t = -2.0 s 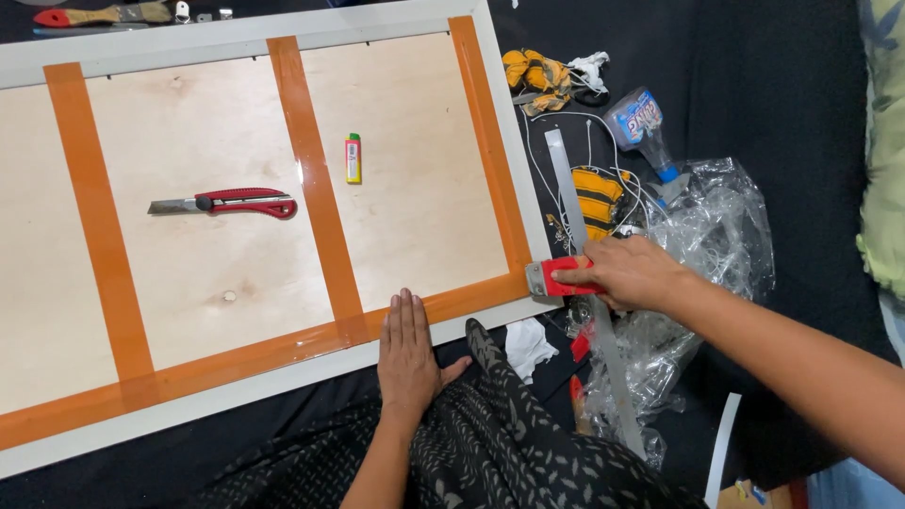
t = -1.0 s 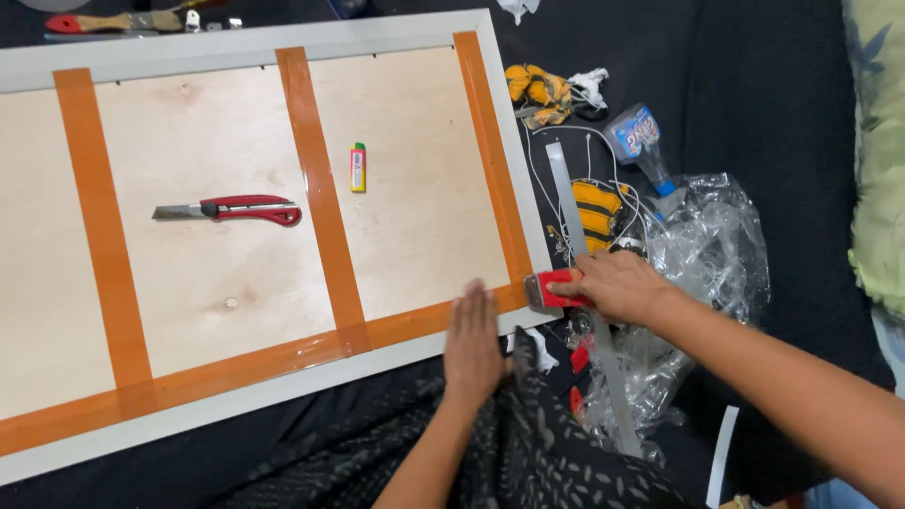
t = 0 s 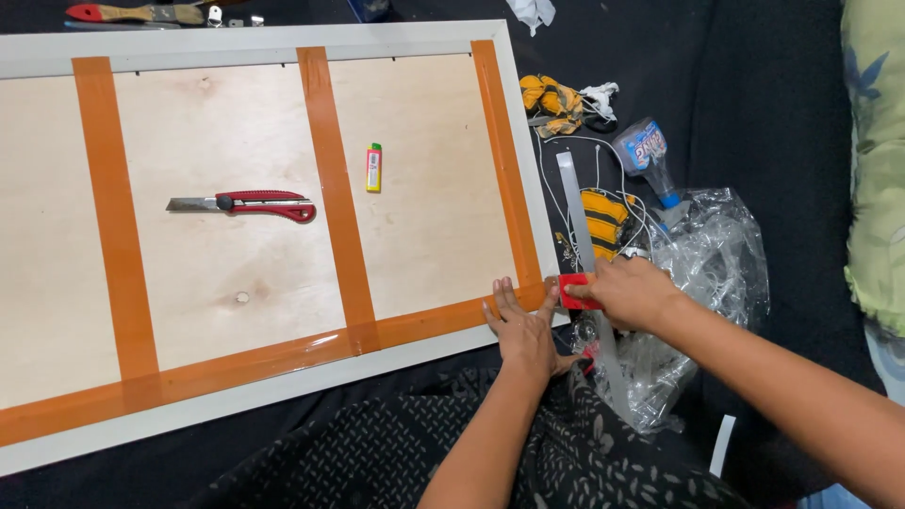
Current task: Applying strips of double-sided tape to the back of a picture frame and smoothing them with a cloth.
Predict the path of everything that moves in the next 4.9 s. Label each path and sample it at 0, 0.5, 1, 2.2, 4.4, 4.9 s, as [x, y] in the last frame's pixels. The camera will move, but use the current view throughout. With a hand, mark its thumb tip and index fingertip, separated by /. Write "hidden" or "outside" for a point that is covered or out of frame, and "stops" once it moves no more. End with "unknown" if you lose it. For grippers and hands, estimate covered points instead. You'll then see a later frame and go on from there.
red tape dispenser with brown tape roll: [594, 290] [623, 287] [537, 215] [471, 221] stops
left hand: [550, 348]/[558, 281] [549, 352]/[548, 287] [532, 358]/[504, 292] [459, 372]/[409, 310] outside outside
right hand: [603, 305]/[573, 290] [577, 291]/[577, 290] [542, 216]/[546, 172] [523, 317]/[544, 324] unknown

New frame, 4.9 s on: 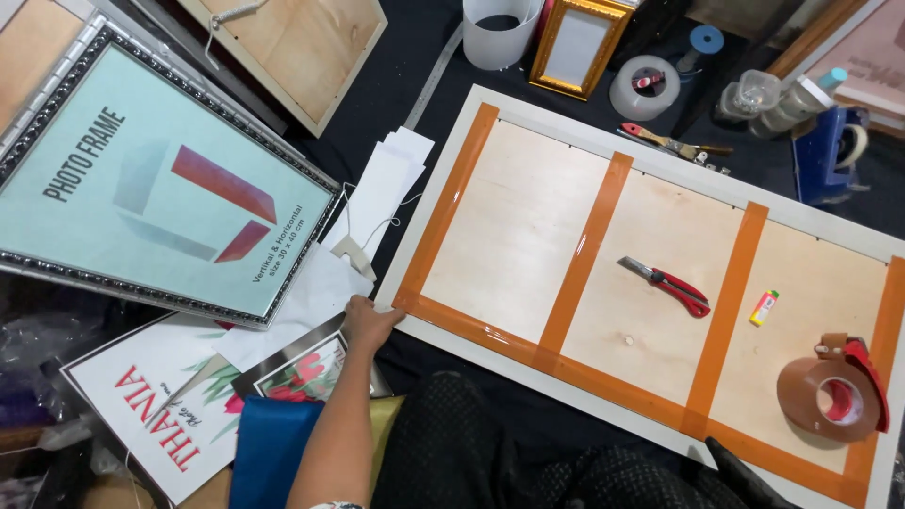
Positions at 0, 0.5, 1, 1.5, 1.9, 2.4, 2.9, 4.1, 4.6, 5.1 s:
red tape dispenser with brown tape roll: [834, 393] [834, 393] [834, 393] [834, 393] [822, 388] [830, 396] [866, 442] [728, 290] [644, 217] [610, 151]
red utility knife: [666, 286] [666, 286] [666, 286] [668, 289] [671, 364] stops
left hand: [403, 310]/[373, 306] [397, 295]/[374, 313] [381, 311]/[362, 313] [468, 298]/[443, 269] [576, 386]/[583, 312] [541, 340]/[554, 318] [434, 240]/[389, 237] [685, 250]/[677, 264] [593, 189]/[589, 202] [484, 116]/[482, 122]

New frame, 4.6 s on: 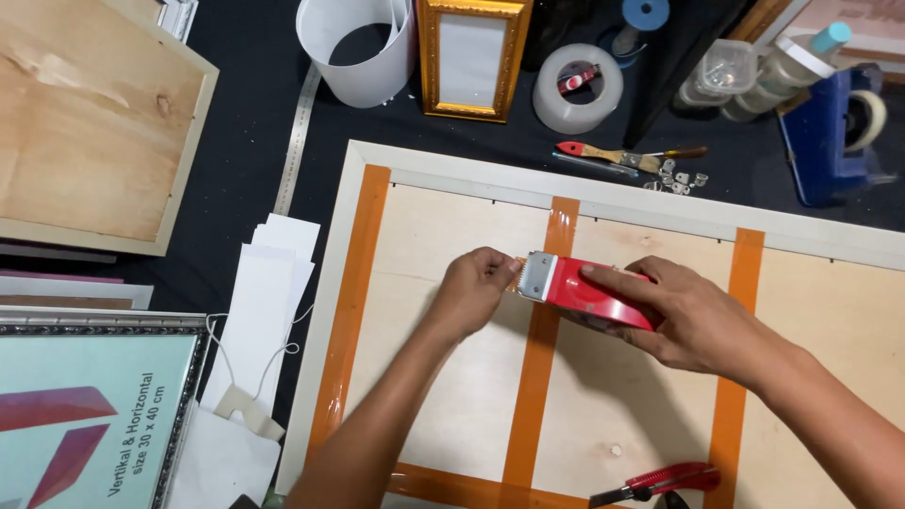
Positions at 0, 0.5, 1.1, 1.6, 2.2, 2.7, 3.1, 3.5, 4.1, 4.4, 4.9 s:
red tape dispenser with brown tape roll: [591, 293] [530, 198] [502, 183] [500, 180] [502, 182] [498, 178] stops
left hand: [516, 262]/[516, 275] [365, 169]/[366, 174] [362, 164]/[358, 169] [365, 167]/[362, 168] [364, 168]/[363, 170] [365, 169]/[361, 171] [369, 172]/[365, 173] [330, 171]/[310, 159] [397, 187]/[377, 160] [397, 182]/[369, 154] [445, 205]/[400, 156]
right hand: [617, 331]/[589, 269] [544, 222]/[520, 185] [517, 208]/[491, 179] [516, 204]/[507, 183] [515, 205]/[512, 186] [517, 199]/[515, 186] [517, 202]/[515, 185] [516, 198]/[502, 179] [513, 199]/[495, 177] stops

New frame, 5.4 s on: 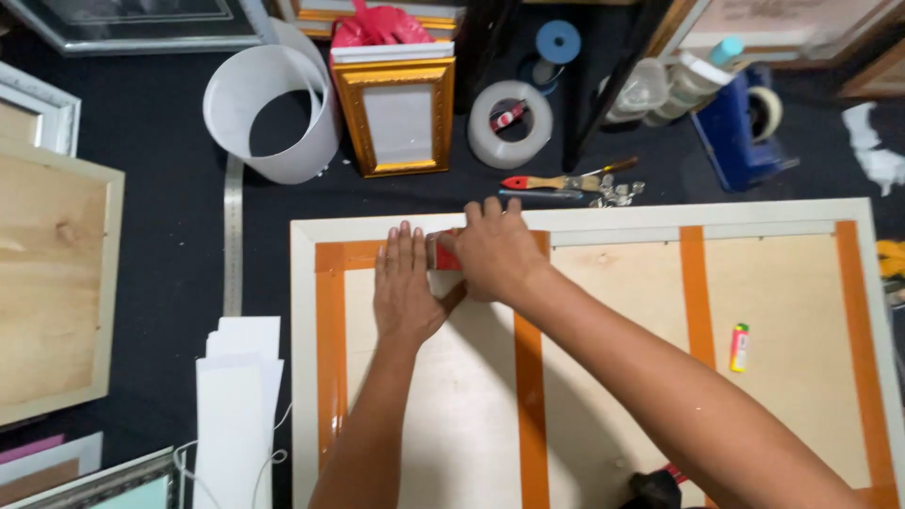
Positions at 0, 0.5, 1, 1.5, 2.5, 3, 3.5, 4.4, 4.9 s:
red tape dispenser with brown tape roll: [455, 250] [508, 255] [833, 240] [816, 244] [799, 243] [797, 241] [799, 242] [779, 239] [785, 236]
left hand: [473, 292]/[419, 234] [476, 288]/[413, 241] [469, 288]/[411, 234] [464, 289]/[406, 235] [461, 288]/[403, 235] [462, 289]/[403, 237] [641, 281]/[577, 232] [759, 293]/[735, 226] [775, 293]/[737, 228]
right hand: [470, 280]/[454, 237] [538, 271]/[495, 250] [851, 262]/[808, 229] [831, 265]/[787, 233] [825, 259]/[773, 234] [823, 254]/[777, 234] [819, 263]/[810, 249] [801, 233]/[763, 236] [803, 256]/[792, 240]

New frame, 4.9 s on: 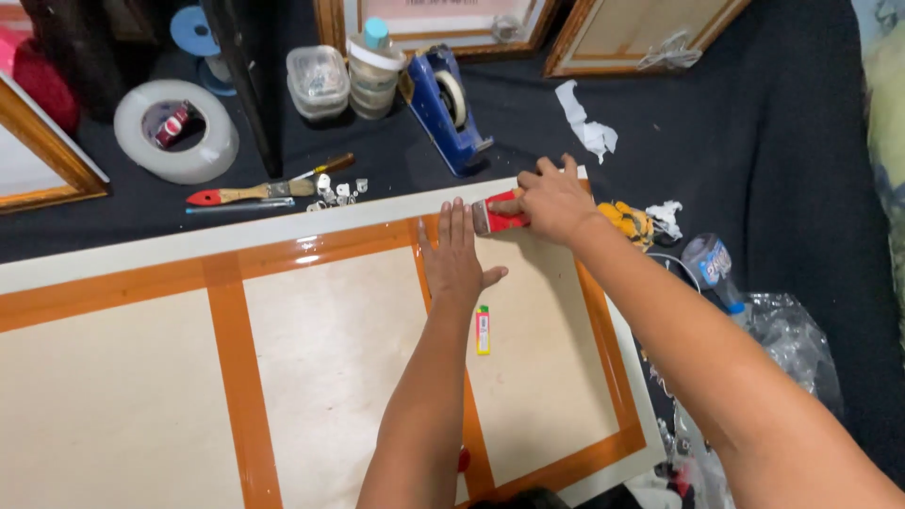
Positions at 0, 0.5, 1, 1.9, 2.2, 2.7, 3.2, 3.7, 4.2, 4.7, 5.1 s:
red tape dispenser with brown tape roll: [509, 212] [500, 213] [622, 193] [620, 196] [618, 196] [608, 196] [623, 186] [618, 192] [654, 169] [649, 183] [651, 184]
left hand: [507, 268]/[468, 210] [533, 271]/[471, 208] [531, 272]/[469, 213] [533, 271]/[470, 213] [532, 271]/[470, 212] [535, 269]/[470, 211] [620, 260]/[578, 201] [617, 261]/[572, 203] [615, 238]/[559, 197] [560, 211]/[548, 206] [564, 202]/[539, 191]
right hand: [525, 228]/[516, 215] [527, 219]/[507, 214] [643, 207]/[613, 189] [644, 212]/[610, 197] [643, 213]/[608, 198] [631, 212]/[616, 197] [605, 203]/[602, 198] [585, 207]/[583, 186] [623, 188]/[622, 166] [616, 196]/[613, 187] [619, 201]/[614, 188]

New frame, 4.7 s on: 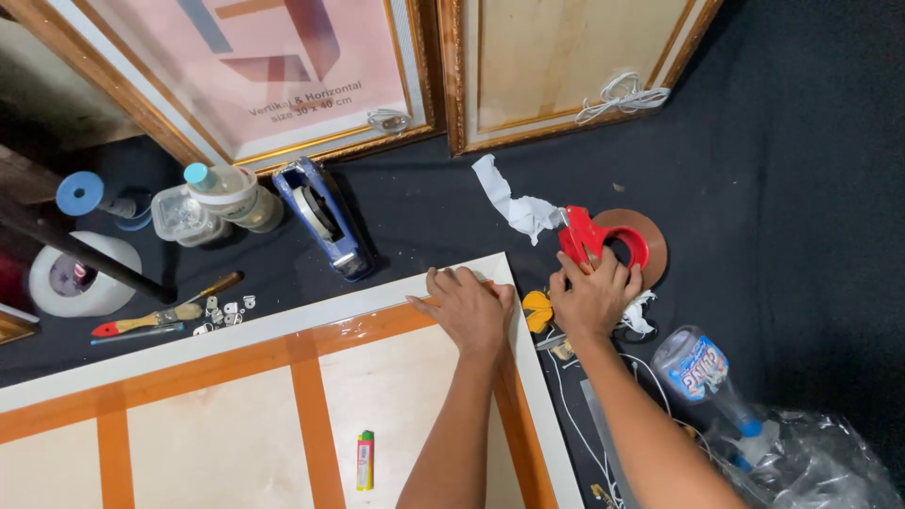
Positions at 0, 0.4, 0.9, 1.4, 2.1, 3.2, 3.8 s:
red tape dispenser with brown tape roll: [617, 246] [617, 247] [622, 240] [619, 232] [605, 264] stops
yellow cloth with black stripes: [542, 314] [542, 314] [542, 314] [542, 314] outside outside outside
left hand: [490, 291]/[472, 287] [496, 279]/[464, 269] [331, 344]/[296, 326] outside outside outside outside
right hand: [568, 266]/[563, 255] [572, 272]/[563, 257] [579, 263]/[572, 247] [573, 262]/[561, 247] [665, 469]/[669, 446] outside outside

